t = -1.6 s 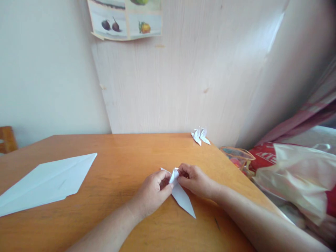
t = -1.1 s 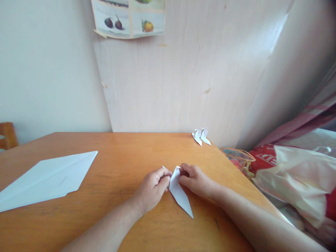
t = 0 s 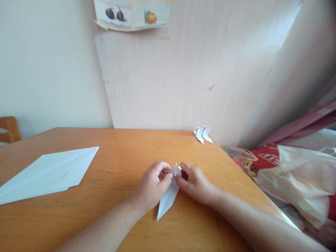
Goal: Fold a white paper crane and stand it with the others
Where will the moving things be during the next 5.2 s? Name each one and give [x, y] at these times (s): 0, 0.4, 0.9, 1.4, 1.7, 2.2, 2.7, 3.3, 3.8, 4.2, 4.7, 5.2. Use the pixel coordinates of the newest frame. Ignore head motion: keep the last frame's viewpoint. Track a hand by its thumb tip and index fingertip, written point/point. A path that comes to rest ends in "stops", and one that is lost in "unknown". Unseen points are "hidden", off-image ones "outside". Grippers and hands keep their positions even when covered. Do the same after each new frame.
left hand: [170, 174]/[171, 174] [170, 174]/[170, 175] [173, 176]/[171, 177] [174, 173]/[171, 179] [174, 173]/[170, 179] [172, 172]/[170, 178] [169, 169]/[166, 179] [169, 169]/[167, 176] [169, 170]/[165, 180] stops

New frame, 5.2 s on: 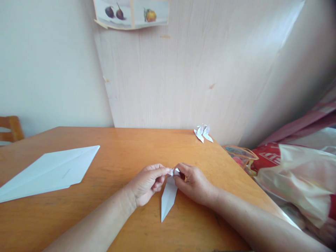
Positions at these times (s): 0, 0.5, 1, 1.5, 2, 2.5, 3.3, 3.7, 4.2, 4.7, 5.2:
white paper crane: [171, 189] [170, 188] [170, 188] [171, 187] [171, 187] [170, 188] [170, 188] [172, 182] [170, 182] [174, 185] [174, 186]
left hand: [171, 171]/[164, 177] [170, 169]/[166, 177] [171, 169]/[166, 177] [164, 165]/[166, 167] [168, 171]/[174, 169] [166, 172]/[174, 168] [168, 172]/[170, 174] [167, 172]/[167, 169] [169, 173]/[171, 173] [173, 180]/[173, 178] [175, 176]/[173, 177]

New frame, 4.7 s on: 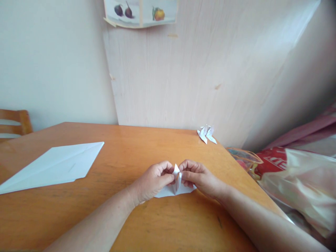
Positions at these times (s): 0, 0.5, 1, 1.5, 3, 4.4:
left hand: [176, 179]/[176, 178] [178, 176]/[176, 177] [179, 175]/[176, 170] [178, 174]/[177, 172] [169, 171]/[172, 172] [171, 173]/[174, 173]

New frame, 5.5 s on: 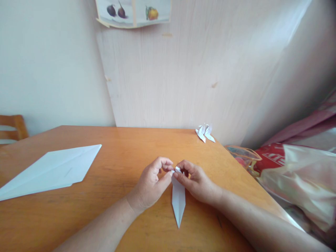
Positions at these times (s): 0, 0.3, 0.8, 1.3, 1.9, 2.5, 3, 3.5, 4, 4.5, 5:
left hand: [172, 172]/[172, 167] [164, 165]/[166, 163] [169, 168]/[168, 163] [169, 168]/[167, 162] [167, 163]/[164, 159] [170, 167]/[168, 175] [170, 167]/[168, 174] [172, 168]/[169, 176] [171, 170]/[170, 173] [168, 164]/[166, 173] [170, 164]/[166, 174]
right hand: [175, 174]/[177, 176] [176, 174]/[178, 176] [177, 176]/[177, 177] [175, 180]/[178, 180] [178, 179]/[183, 182] stops

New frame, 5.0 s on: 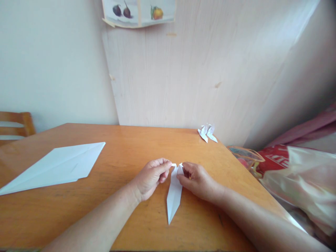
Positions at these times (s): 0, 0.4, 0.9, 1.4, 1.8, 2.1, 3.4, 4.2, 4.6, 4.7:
white paper crane: [175, 187] [177, 186] [179, 184] [178, 184] [179, 184] [178, 184] [176, 180] stops
left hand: [172, 162]/[168, 172] [171, 166]/[171, 164] [179, 172]/[175, 173] [174, 171]/[175, 170] [174, 172]/[176, 170] [174, 171]/[175, 170] [172, 178]/[175, 172] [178, 171]/[177, 170] stops
right hand: [180, 176]/[185, 180] [181, 177]/[183, 180] [181, 175]/[181, 175] [183, 174]/[184, 174] [181, 175]/[179, 171] [181, 176]/[175, 175] [182, 175]/[181, 175] [181, 175]/[182, 177] stops

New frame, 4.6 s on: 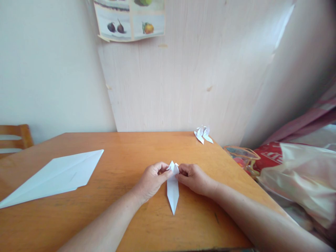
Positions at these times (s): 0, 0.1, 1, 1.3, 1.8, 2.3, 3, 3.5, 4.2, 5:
white paper crane: [173, 183] [173, 183] [173, 182] [173, 182] [173, 182] [171, 180] [184, 152] [193, 143] hidden [212, 148]
left hand: [174, 172]/[172, 174] [175, 172]/[173, 172] [169, 171]/[168, 169] [172, 175]/[172, 174] [170, 179]/[172, 176] [170, 175]/[171, 175] [182, 151]/[183, 150] [192, 142]/[192, 141] unknown
right hand: [179, 178]/[181, 180] [179, 178]/[181, 180] [179, 176]/[180, 178] [179, 176]/[179, 177] [187, 174]/[184, 170] [196, 164]/[193, 163] [193, 167]/[191, 167] [193, 176]/[191, 174] [190, 180]/[188, 178] unknown

